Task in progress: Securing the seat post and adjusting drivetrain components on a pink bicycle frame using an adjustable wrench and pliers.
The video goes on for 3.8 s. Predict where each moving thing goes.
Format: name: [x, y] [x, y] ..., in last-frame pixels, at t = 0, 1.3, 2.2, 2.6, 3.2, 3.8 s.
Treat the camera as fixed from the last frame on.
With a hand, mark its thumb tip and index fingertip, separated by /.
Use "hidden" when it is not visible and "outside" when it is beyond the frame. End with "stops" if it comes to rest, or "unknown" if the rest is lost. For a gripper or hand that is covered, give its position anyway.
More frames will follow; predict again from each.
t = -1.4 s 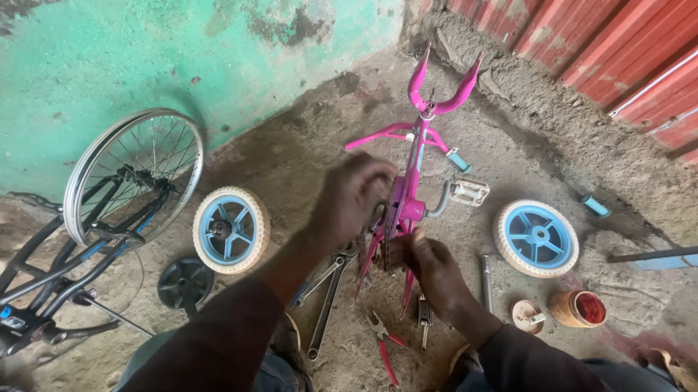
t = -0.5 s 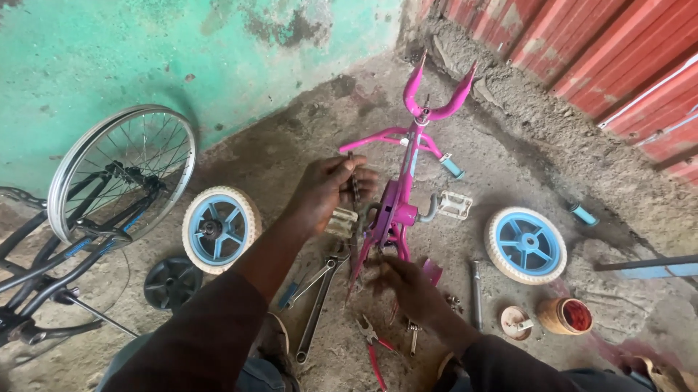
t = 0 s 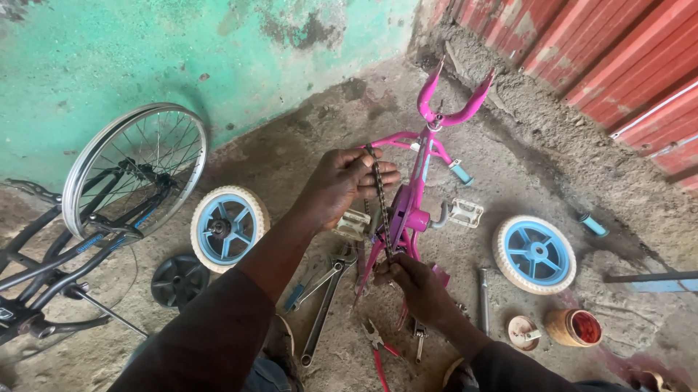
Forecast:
bicycle chain: [381, 201] [331, 280] stops
grey crank with white pedals: [456, 213] [456, 213] [481, 202] [472, 259] [458, 246] hidden
left hand: [370, 160]/[380, 157] [343, 232]/[364, 203] [350, 250]/[356, 230] [361, 189]/[363, 143] [383, 229]/[392, 208] [389, 220]/[389, 213]
right hand: [392, 270]/[381, 273] [390, 313]/[386, 291] [391, 381]/[392, 352] [392, 385]/[394, 355] [472, 281]/[467, 265] [430, 232]/[436, 222]

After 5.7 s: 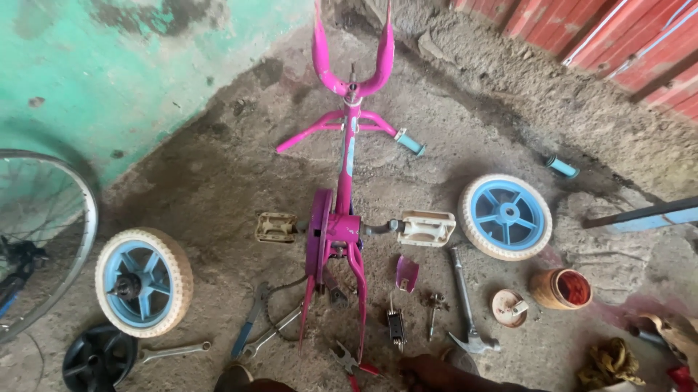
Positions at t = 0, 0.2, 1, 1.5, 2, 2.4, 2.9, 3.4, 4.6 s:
large adjustable wrench: hidden [477, 367] [419, 318] [375, 313] [368, 312] [381, 322] stops
silver combination spanner: [276, 329] [276, 329] [276, 329] [276, 329] [276, 329] [283, 318] [304, 350] hidden [407, 227]
red-handled pliers: [351, 368] [351, 368] [351, 368] [351, 368] [351, 368] [344, 354] [352, 348] [361, 348] [352, 364]
grey crank with white pedals: [412, 228] [412, 228] [412, 228] [412, 228] [412, 228] [412, 228] [412, 228] [412, 228] [409, 175]
right hand: [402, 362]/[407, 377] [448, 309]/[451, 325] [417, 320]/[424, 313] [371, 318]/[381, 315] [357, 339]/[379, 315] [355, 339]/[362, 344] [347, 363]/[350, 367] [362, 363]/[365, 387] [405, 238]/[400, 221]

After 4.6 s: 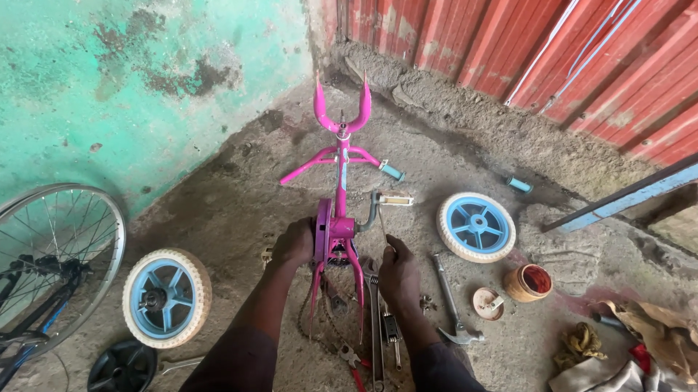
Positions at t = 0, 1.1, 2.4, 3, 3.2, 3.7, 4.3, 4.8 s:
left hand: [317, 234]/[318, 229] [316, 218]/[314, 234] [306, 264]/[298, 232] [307, 260]/[294, 236] [309, 260]/[296, 234] [306, 252]/[303, 237] [309, 223]/[317, 231] [299, 207]/[308, 225]
right hand: [384, 249]/[379, 238] [381, 238]/[368, 248] [382, 242]/[369, 267] [378, 247]/[366, 269] [377, 245]/[366, 269] [379, 241]/[364, 270] [379, 250]/[370, 273] [373, 256]/[370, 276]

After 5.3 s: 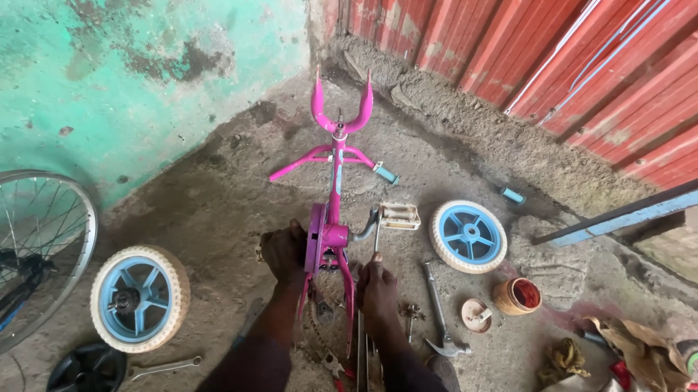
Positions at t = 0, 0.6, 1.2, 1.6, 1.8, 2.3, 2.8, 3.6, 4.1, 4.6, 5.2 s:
silver combination spanner: [377, 237] [380, 241] [377, 238] [380, 240] [379, 244] [366, 274] [381, 239] [380, 235] [380, 233] [380, 233] [383, 237]
left hand: [292, 222]/[299, 246] [305, 232]/[304, 238] [306, 238]/[301, 242] [307, 233]/[304, 242] [306, 233]/[302, 244] [308, 242]/[301, 241] [306, 233]/[303, 244] [291, 235]/[290, 244] [326, 278]/[293, 246] [319, 266]/[307, 239] [319, 271]/[308, 238]
right hand: [373, 261]/[365, 284] [381, 264]/[377, 287] [380, 260]/[380, 280] [384, 262]/[382, 285] [377, 267]/[374, 288] [368, 277]/[368, 285] [378, 261]/[376, 252] [381, 249]/[360, 277] [381, 247]/[366, 275] [379, 247]/[364, 278] [381, 251]/[367, 270]

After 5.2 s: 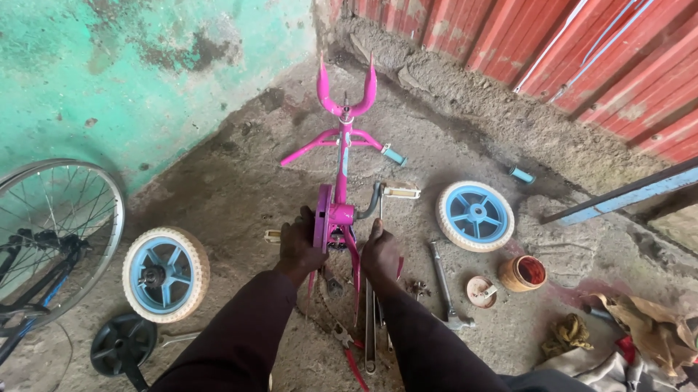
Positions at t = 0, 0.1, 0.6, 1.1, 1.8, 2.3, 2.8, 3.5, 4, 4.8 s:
silver combination spanner: [381, 211] [381, 213] [379, 206] [380, 205] [382, 207] [378, 203] [375, 204] [382, 240] [388, 266] [373, 279]
grey crank with white pedals: [389, 193] [389, 194] [386, 192] [388, 192] [390, 196] [387, 193] [383, 192] [388, 200] [387, 207] [385, 187]
left hand: [321, 245]/[310, 215] [321, 244]/[310, 216] [329, 245]/[313, 220] [321, 246]/[305, 218] [321, 247]/[303, 217] [326, 242]/[313, 215] [317, 245]/[305, 219] [321, 236]/[314, 211] [323, 240]/[305, 200] [326, 234]/[307, 213]
right hand: [378, 224]/[366, 244] [377, 222]/[368, 239] [368, 211]/[359, 216] [364, 208]/[362, 222] [364, 210]/[365, 221] [376, 204]/[361, 212] [372, 202]/[357, 221] [400, 248]/[377, 250] [399, 217]/[400, 219] [380, 258]/[376, 258]

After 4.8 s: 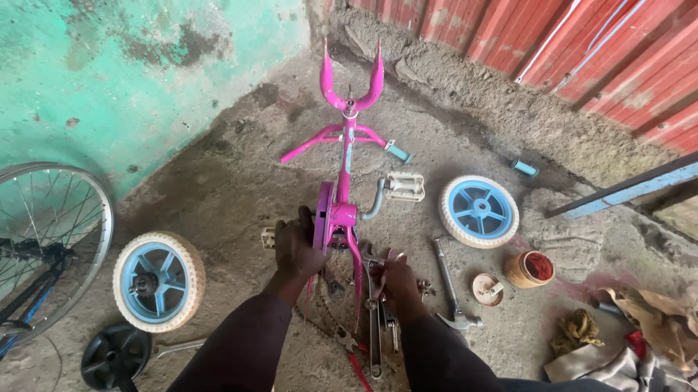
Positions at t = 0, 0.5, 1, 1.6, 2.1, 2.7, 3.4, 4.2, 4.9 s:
silver combination spanner: [382, 283] [396, 239] [402, 238] [385, 312] [403, 307] [400, 322] stops
right hand: [389, 261]/[385, 260] [390, 258]/[377, 254] [403, 258]/[381, 262] [384, 323]/[386, 328] [393, 328]/[399, 325] [401, 337]/[408, 337] [354, 350]/[382, 347] [386, 282]/[379, 288] [381, 274]/[364, 283]

